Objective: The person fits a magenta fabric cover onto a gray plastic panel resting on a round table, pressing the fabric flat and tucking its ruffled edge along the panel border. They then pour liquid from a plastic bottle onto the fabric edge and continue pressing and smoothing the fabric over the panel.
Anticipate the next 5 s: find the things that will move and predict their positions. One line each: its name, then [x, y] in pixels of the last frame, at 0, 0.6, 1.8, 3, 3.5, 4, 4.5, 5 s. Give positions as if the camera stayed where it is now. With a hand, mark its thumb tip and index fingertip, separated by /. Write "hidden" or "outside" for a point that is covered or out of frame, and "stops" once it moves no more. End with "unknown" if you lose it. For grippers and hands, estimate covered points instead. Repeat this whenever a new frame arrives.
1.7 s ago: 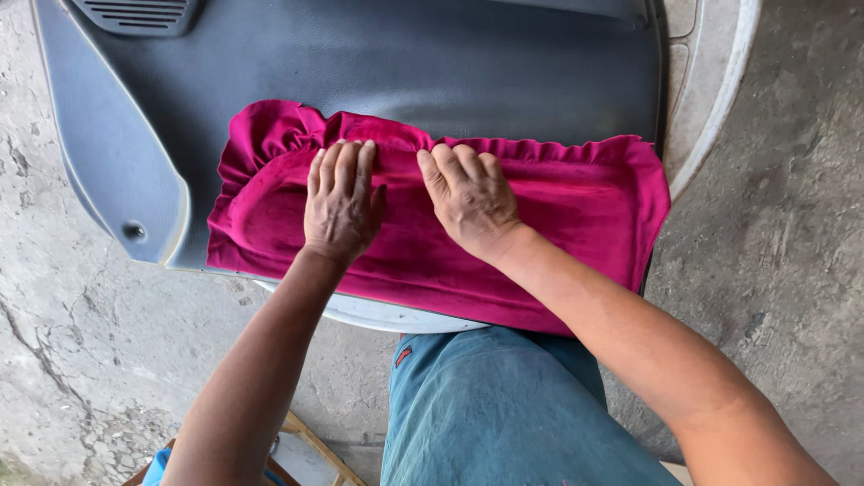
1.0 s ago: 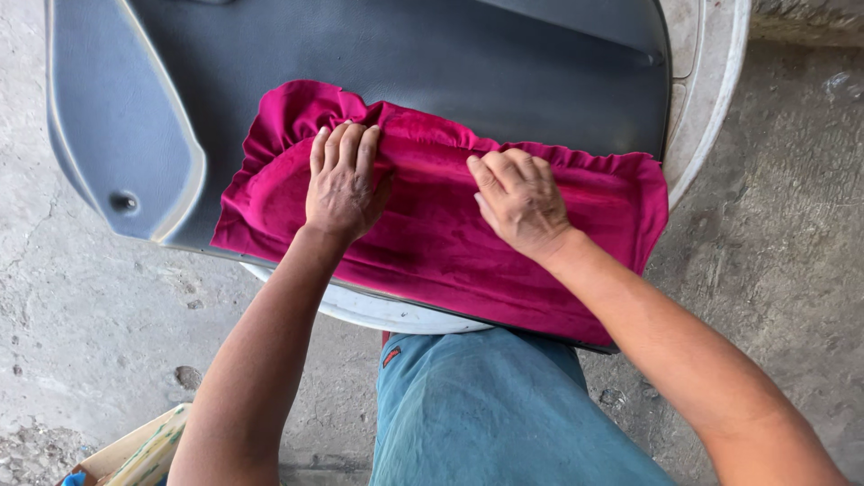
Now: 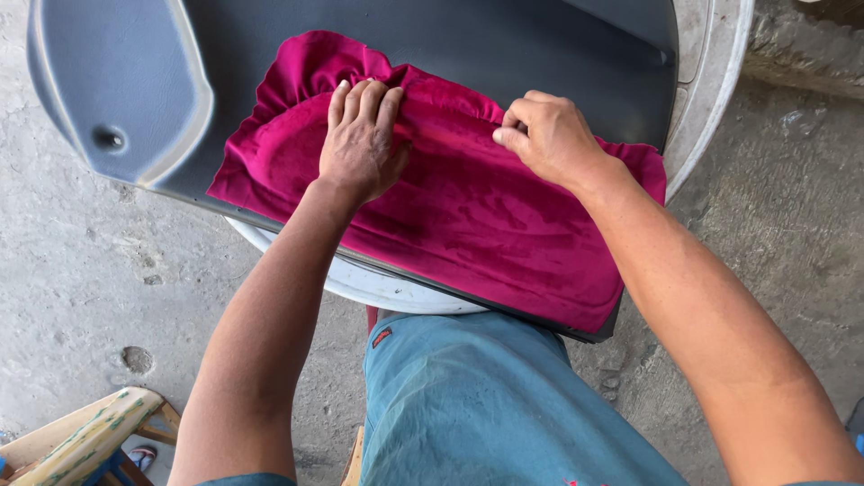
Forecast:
magenta velvet fabric cover: [443, 189] [450, 182] [460, 182] [457, 187] [443, 181] [439, 194] stops
left hand: [407, 146]/[399, 85] [427, 223]/[398, 178] [290, 161]/[255, 136] [306, 168]/[259, 123] [428, 218]/[417, 170] [440, 203]/[396, 152] [532, 232]/[524, 178] [432, 140]/[388, 130]
right hand: [498, 133]/[511, 132] [464, 233]/[458, 195] [533, 252]/[534, 214] [523, 255]/[525, 216] [421, 231]/[420, 185] [581, 269]/[625, 237] [589, 265]/[633, 237] [567, 267]/[611, 232]

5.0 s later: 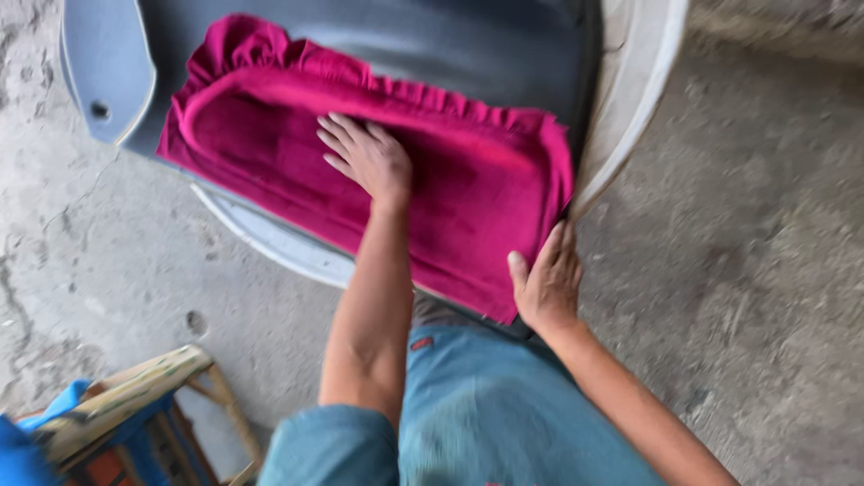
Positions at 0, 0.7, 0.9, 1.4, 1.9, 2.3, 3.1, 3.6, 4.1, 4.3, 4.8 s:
magenta velvet fabric cover: [378, 169] [397, 165] [390, 160] [351, 167] [367, 160] [366, 165] [371, 165] [377, 164] [371, 170] [369, 172] [391, 174]
left hand: [370, 120]/[330, 111] [389, 130]/[350, 117] [346, 119]/[301, 104] [481, 161]/[437, 153] [303, 113]/[258, 113] [345, 138]/[302, 157] [292, 173]/[252, 187] [256, 179]/[227, 211] [287, 195]/[249, 217] [372, 225]/[321, 252] [507, 282]/[462, 321]
right hand: [510, 256]/[561, 222] [566, 88]/[572, 44] [506, 88]/[489, 53] [428, 70]/[406, 62] [447, 67]/[421, 57] [445, 71]/[417, 61] [448, 78]/[419, 68] [451, 72]/[421, 62] [451, 73]/[422, 61] [453, 73]/[422, 62] [442, 69]/[414, 57]

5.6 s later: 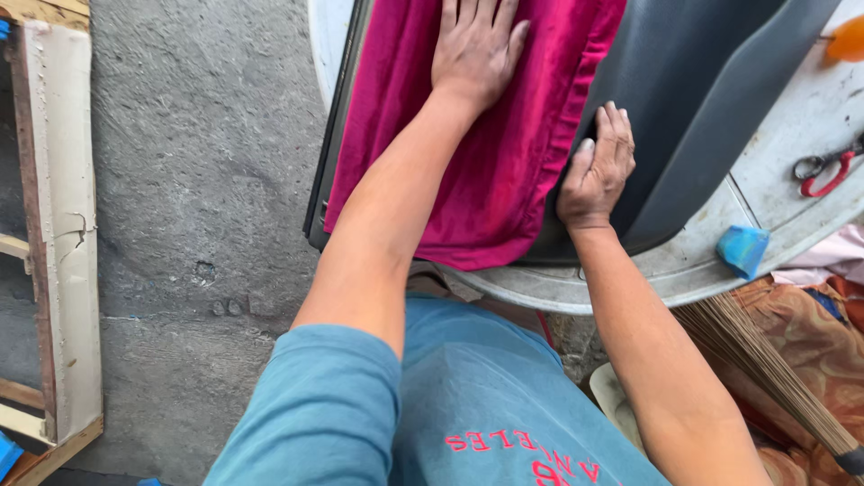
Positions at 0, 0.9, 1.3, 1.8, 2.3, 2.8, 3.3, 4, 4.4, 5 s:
magenta velvet fabric cover: [473, 88] [462, 78] [472, 58] [470, 56] [471, 28] [469, 31] [460, 84] [465, 112] [473, 87] [481, 49]
left hand: [523, 33]/outside [533, 184]/[504, 129] [603, 60]/outside [539, 221]/[500, 162] outside [524, 191]/[497, 145] [413, 209]/[372, 172] [506, 240]/[496, 204] [565, 155]/[539, 105] outside
right hand: [587, 141]/[604, 106] [586, 130]/[604, 93] [587, 135]/[606, 97] [585, 141]/[602, 104] [585, 147]/[603, 109] [577, 128]/[596, 92] [580, 110]/[599, 71] [595, 119]/[613, 82] [602, 130]/[620, 93] [594, 145]/[613, 105]

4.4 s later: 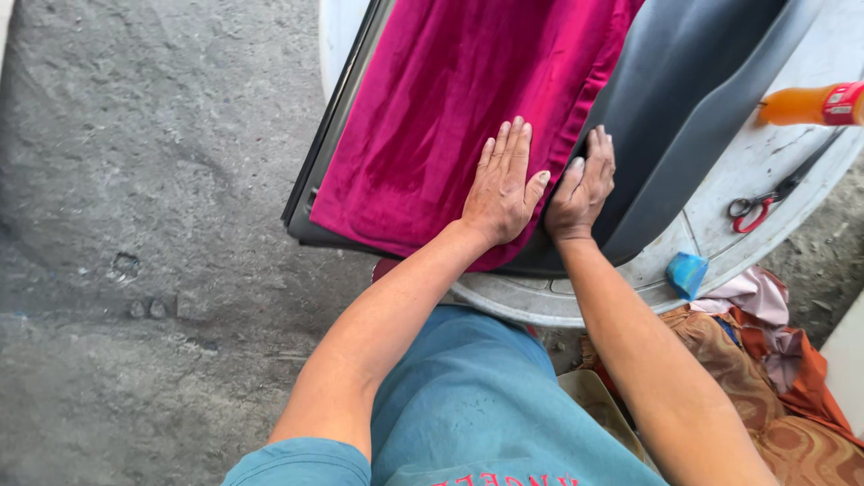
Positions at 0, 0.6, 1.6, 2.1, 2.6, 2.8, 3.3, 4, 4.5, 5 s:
magenta velvet fabric cover: [466, 101] [476, 67] [474, 66] [469, 87] [471, 104] [473, 97] [481, 69] [482, 55] [476, 60] [478, 63]
left hand: [544, 175]/[524, 126] [604, 38]/outside [538, 166]/[520, 116] [527, 203]/[504, 154] [437, 153]/[433, 102] [425, 72]/[412, 8] outside outside outside outside
right hand: [578, 156]/[594, 126] [570, 169]/[588, 136] [563, 171]/[581, 141] [567, 169]/[584, 137] [564, 171]/[582, 140] [561, 171]/[579, 138] [558, 173]/[576, 140] [554, 174]/[572, 144] stops

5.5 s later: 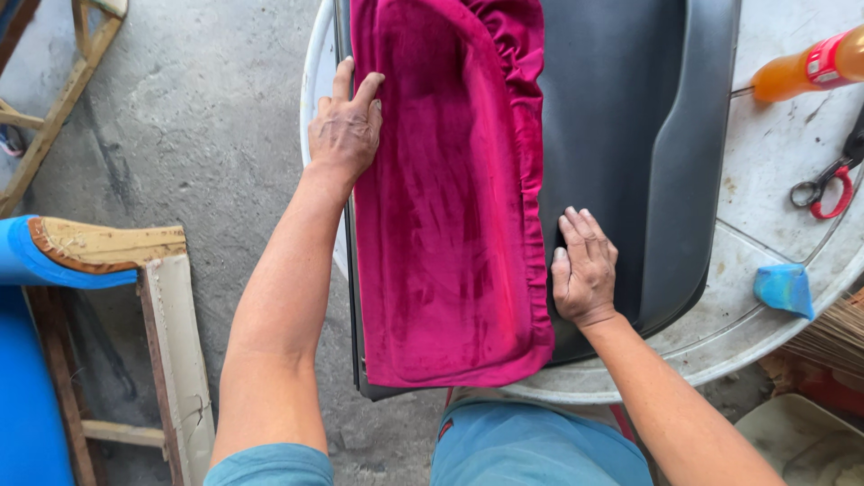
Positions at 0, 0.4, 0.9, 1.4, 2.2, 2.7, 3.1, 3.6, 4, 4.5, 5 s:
magenta velvet fabric cover: [450, 189] [449, 187] [449, 186] [449, 188] [452, 187] [459, 185] [448, 185] [448, 189] [451, 188] [456, 188] [455, 206]
left hand: [376, 109]/[377, 81] [374, 111]/[375, 81] [374, 104]/[373, 77] [377, 75]/[335, 47] [376, 93]/[335, 46] [380, 71]/[347, 57] [371, 61]/[360, 62] [385, 76]/[364, 84] [377, 64]/[356, 71] [391, 65]/[359, 73] [389, 62]/[361, 62]

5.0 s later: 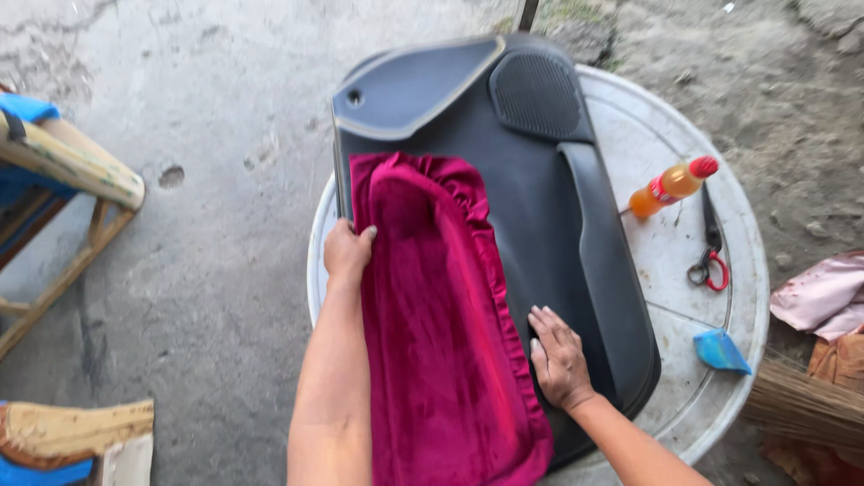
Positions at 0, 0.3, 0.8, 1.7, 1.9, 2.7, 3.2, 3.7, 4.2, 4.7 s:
magenta velvet fabric cover: [439, 331] [429, 313] [411, 290] [432, 334] [435, 330] [446, 352] [445, 369] [430, 348] [426, 342] [424, 339]
left hand: [375, 226]/[353, 228] [373, 240]/[352, 238] [380, 325]/[358, 329] [377, 462]/[363, 465] [379, 465]/[372, 467] outside/[431, 479] [518, 475]/[503, 454] outside/[478, 466] outside/[464, 470] outside/[462, 469]
right hand: [537, 344]/[532, 315] [532, 337]/[528, 308] [515, 324]/[513, 298] [740, 449]/[735, 435] [716, 436]/[709, 421] [681, 449]/[671, 433] [675, 452]/[664, 437] [681, 451]/[670, 434] [674, 463]/[664, 445] [679, 458]/[668, 440]

